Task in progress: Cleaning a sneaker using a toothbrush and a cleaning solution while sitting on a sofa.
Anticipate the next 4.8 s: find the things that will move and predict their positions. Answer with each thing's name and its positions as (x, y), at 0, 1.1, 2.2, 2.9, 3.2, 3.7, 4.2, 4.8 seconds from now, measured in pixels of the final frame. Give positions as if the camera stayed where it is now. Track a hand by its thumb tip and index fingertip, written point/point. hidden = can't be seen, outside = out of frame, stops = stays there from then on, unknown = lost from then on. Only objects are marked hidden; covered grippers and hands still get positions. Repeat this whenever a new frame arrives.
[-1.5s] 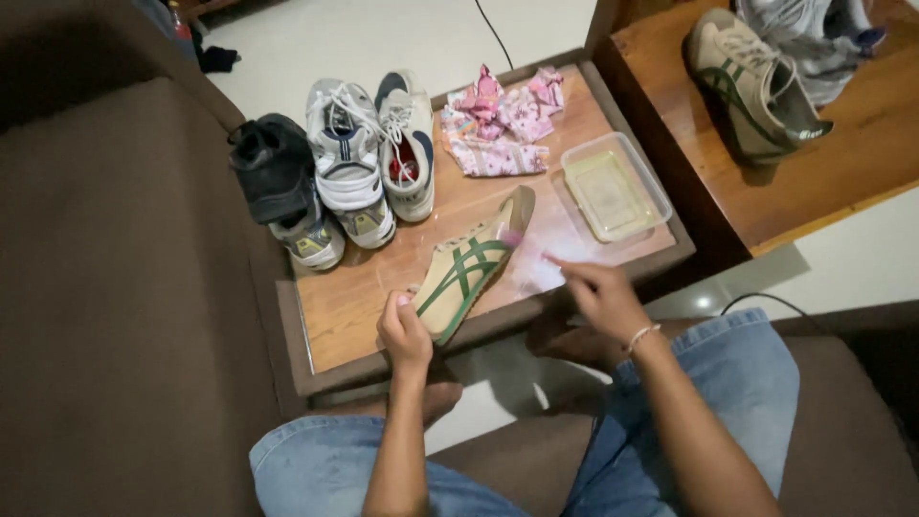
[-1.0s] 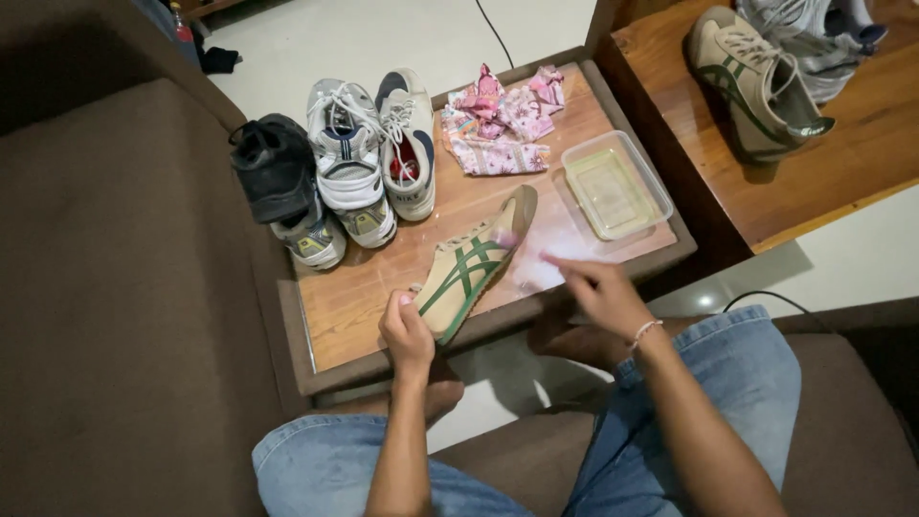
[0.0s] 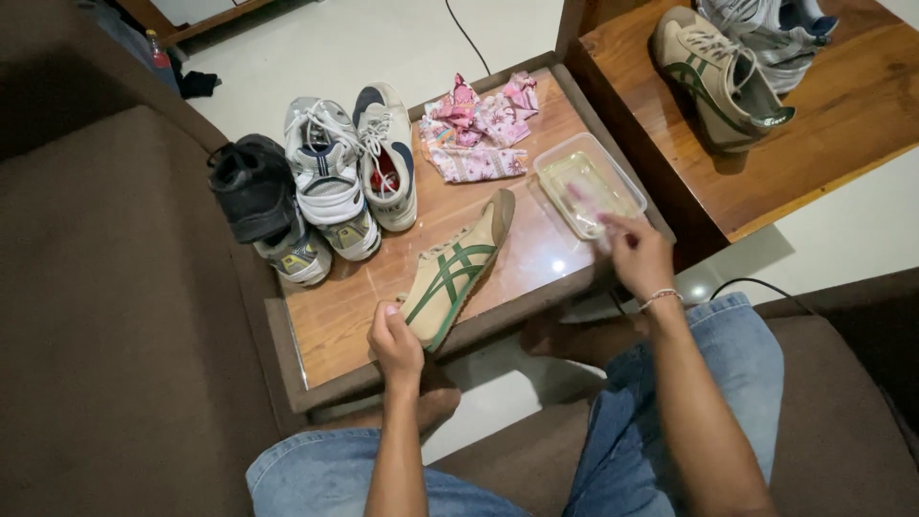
pink toothbrush: (592, 208) (489, 296) (502, 273) (625, 199) (596, 209) (533, 235) (502, 251) (496, 264)
right hand: (616, 234)/(604, 214) (540, 296)/(523, 285) (544, 287)/(529, 277) (631, 227)/(627, 208) (619, 229)/(614, 210) (559, 268)/(548, 258) (529, 287)/(519, 282) (526, 293)/(511, 284)

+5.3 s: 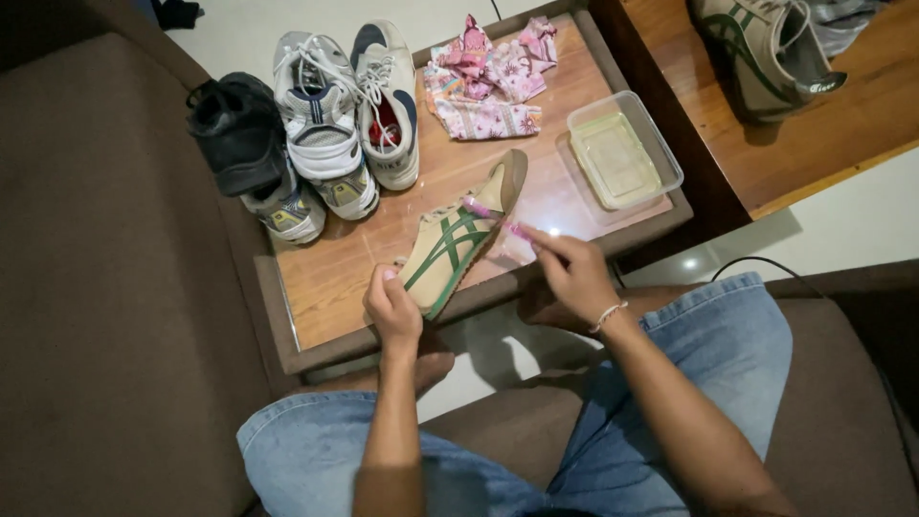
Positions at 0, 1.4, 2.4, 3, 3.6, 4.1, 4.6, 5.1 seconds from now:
pink toothbrush: (507, 224) (498, 238) (493, 243) (521, 214) (519, 213) (496, 250) (478, 286) (485, 272)
right hand: (532, 259)/(515, 243) (520, 266)/(507, 255) (521, 273)/(504, 262) (548, 247)/(532, 232) (546, 246)/(530, 225) (523, 268)/(508, 255) (507, 284)/(496, 275) (512, 290)/(494, 278)

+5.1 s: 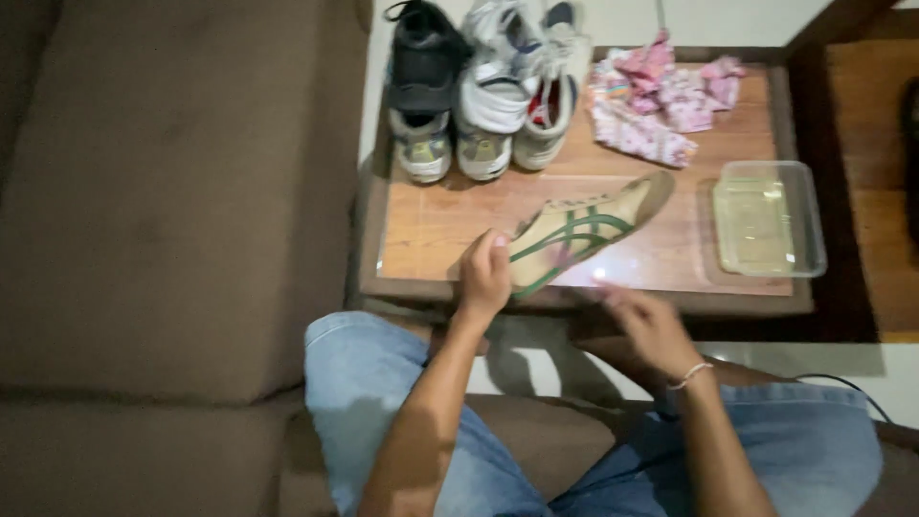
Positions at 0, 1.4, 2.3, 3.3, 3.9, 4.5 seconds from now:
beige sneaker with green stripes: (582, 234) (580, 237) (603, 268) (604, 218) (597, 211) (587, 212)
pink toothbrush: (589, 276) (775, 229) (787, 252) (597, 255) (614, 235) (680, 250)
left hand: (499, 240)/(508, 248) (480, 253)/(460, 239) (545, 299)/(532, 272) (529, 262)/(539, 222) (531, 252)/(538, 196) (543, 246)/(552, 187)
right hand: (609, 303)/(595, 285) (771, 263)/(770, 246) (772, 289)/(787, 259) (640, 282)/(624, 251) (647, 273)/(632, 243) (701, 274)/(678, 285)

